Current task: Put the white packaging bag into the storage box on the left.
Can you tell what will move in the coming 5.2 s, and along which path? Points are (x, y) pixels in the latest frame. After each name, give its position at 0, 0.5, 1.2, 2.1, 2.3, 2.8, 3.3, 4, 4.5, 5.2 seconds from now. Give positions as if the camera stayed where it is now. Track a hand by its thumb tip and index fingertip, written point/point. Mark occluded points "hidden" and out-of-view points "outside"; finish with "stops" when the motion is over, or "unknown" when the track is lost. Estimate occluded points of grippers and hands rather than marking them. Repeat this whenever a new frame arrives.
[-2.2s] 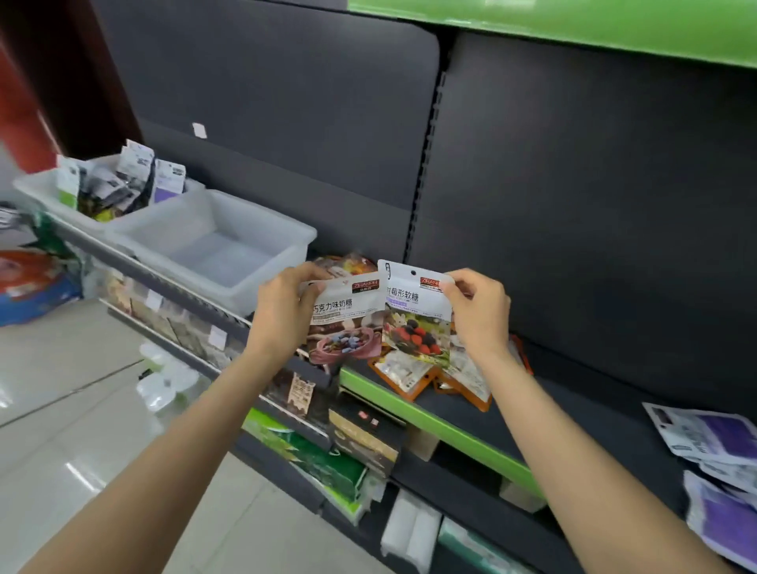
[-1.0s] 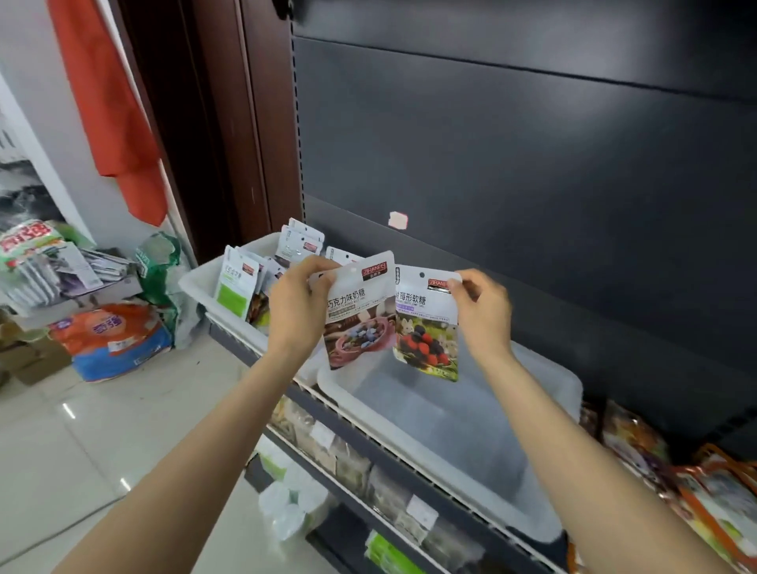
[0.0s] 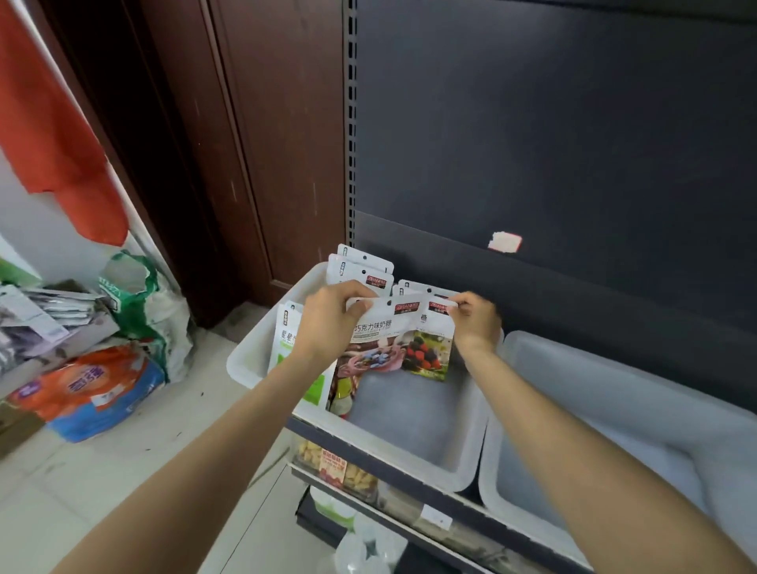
white chocolate candy pouch with pink picture: (378, 337) (413, 344) (406, 357) (404, 379) stops
white and purple berry candy pouch: (431, 338) (405, 301) (405, 301) hidden hidden hidden hidden hidden hidden hidden
left hand: (365, 300)/(374, 298) (397, 295)/(408, 294) (409, 301)/(417, 288) outside outside outside outside outside outside outside
right hand: (456, 307)/(447, 301) (458, 307)/(452, 304) (448, 315)/(452, 299) outside outside outside outside outside outside outside

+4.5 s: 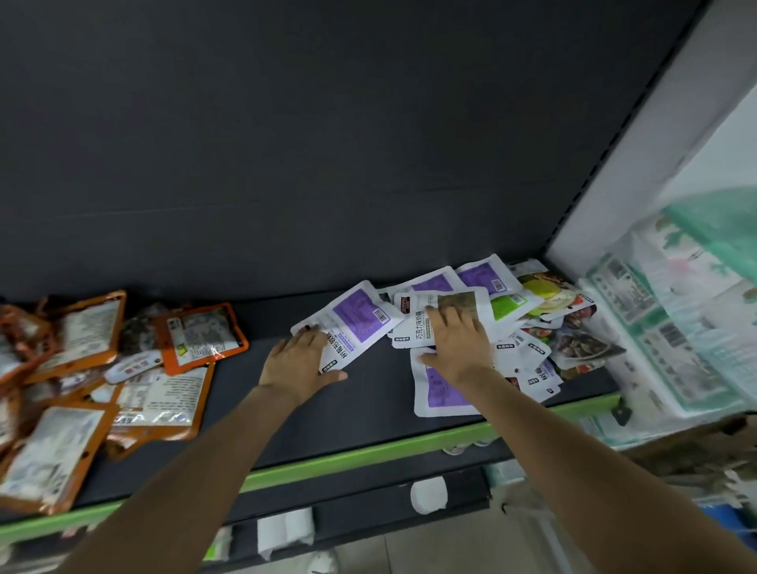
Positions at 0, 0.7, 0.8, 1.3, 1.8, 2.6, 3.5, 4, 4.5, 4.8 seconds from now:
white and purple berry candy pouch: (349, 323) (312, 322) (302, 332) (95, 413) outside hidden hidden outside outside outside
white chocolate candy pouch with pink picture: (440, 316) (391, 308) (389, 312) (242, 356) outside outside outside outside outside outside
left hand: (346, 369)/(325, 329) (278, 321)/(277, 322) (262, 322)/(264, 324) (62, 355)/(64, 368) outside unknown
right hand: (418, 349)/(431, 302) (416, 305)/(412, 304) (409, 298)/(411, 299) (238, 313)/(239, 321) outside outside outside outside outside outside

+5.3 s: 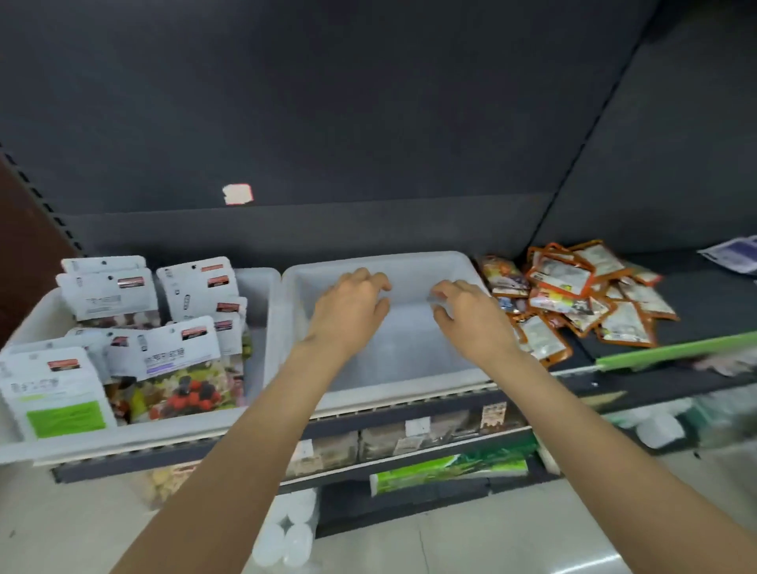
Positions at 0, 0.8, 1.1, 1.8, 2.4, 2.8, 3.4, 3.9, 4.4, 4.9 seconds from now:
white and purple berry candy pouch: (733, 253) (733, 253) (733, 253) (733, 253) (733, 253) outside outside (756, 271) (662, 321) (503, 315)
white candy pouch with yellow-green picture: hidden hidden hidden hidden hidden outside outside outside (732, 286) (550, 276)
left hand: (383, 293)/(386, 279) outside outside outside outside outside outside outside (695, 273)/(681, 275) (500, 273)/(494, 268)
right hand: (437, 302)/(432, 285) outside outside outside outside outside outside outside (745, 240)/(735, 248) (555, 227)/(542, 239)

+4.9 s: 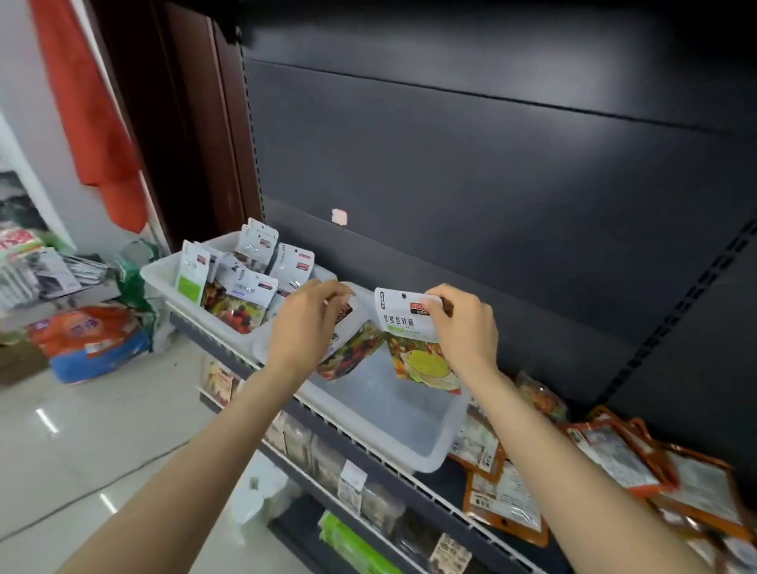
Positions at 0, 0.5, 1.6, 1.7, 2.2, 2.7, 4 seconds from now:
white and purple berry candy pouch: (348, 338) (215, 269) (212, 287) stops
white candy pouch with yellow-green picture: (416, 338) (279, 270) (254, 294) (255, 290) (250, 307) stops
left hand: (338, 293)/(348, 293) (201, 232)/(215, 232) (205, 266)/(218, 259) (202, 269)/(220, 257) (205, 256)/(221, 248) (288, 329)/(309, 320) outside
right hand: (433, 295)/(424, 303) (283, 225)/(280, 234) (246, 265)/(242, 262) (245, 267)/(242, 264) (230, 269)/(239, 262) (309, 355)/(327, 348) outside

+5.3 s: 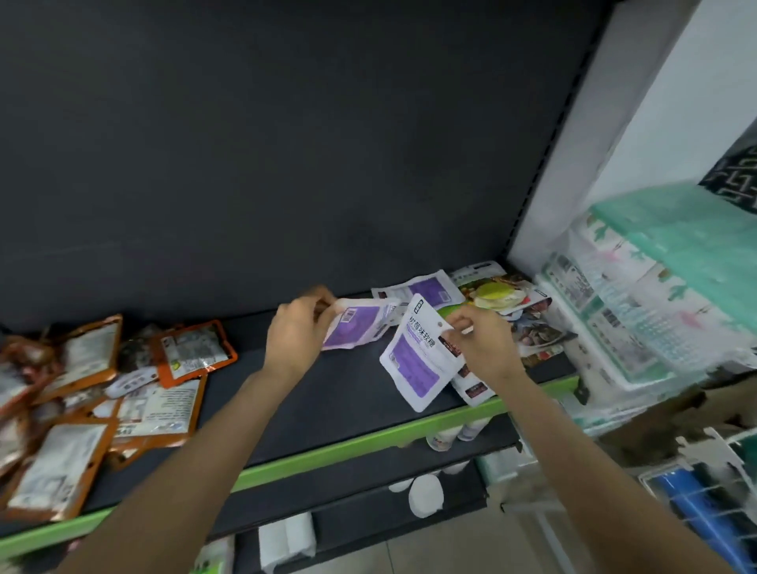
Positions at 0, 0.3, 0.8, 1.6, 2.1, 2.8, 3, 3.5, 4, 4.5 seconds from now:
white and purple berry candy pouch: (358, 323) (237, 328) outside hidden hidden outside outside stops
white and purple berry candy pouch: (421, 353) (354, 335) (18, 433) outside outside outside outside outside outside outside
left hand: (337, 304)/(332, 311) (196, 318)/(191, 327) outside unknown
right hand: (445, 330)/(444, 328) (354, 320)/(350, 321) outside outside outside outside outside outside outside outside

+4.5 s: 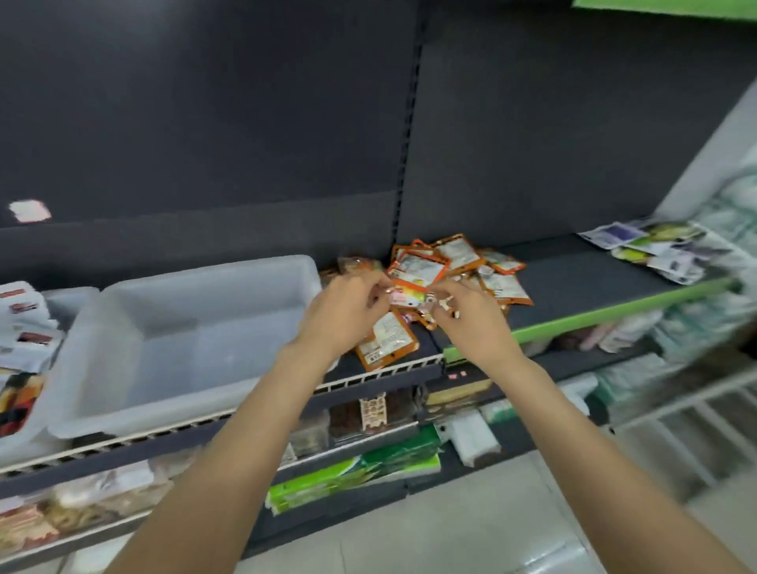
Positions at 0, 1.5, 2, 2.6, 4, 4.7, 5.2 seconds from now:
white and purple berry candy pouch: (615, 234) (615, 234) (615, 234) (634, 231) (632, 226) (548, 262) (395, 307)
white candy pouch with yellow-green picture: (668, 231) (668, 231) (668, 231) (673, 252) (656, 238) (557, 243) (421, 272)
left hand: (387, 294)/(391, 283) (683, 238)/(676, 236) (626, 252)/(634, 233) (641, 222)/(636, 225) (655, 192)/(654, 195) (571, 223)/(569, 223) (400, 258)/(402, 257)
right hand: (429, 300)/(426, 285) (738, 238)/(728, 235) (693, 244)/(688, 228) (693, 249)/(691, 236) (690, 214)/(683, 204) (594, 210)/(589, 201) (454, 220)/(452, 226)

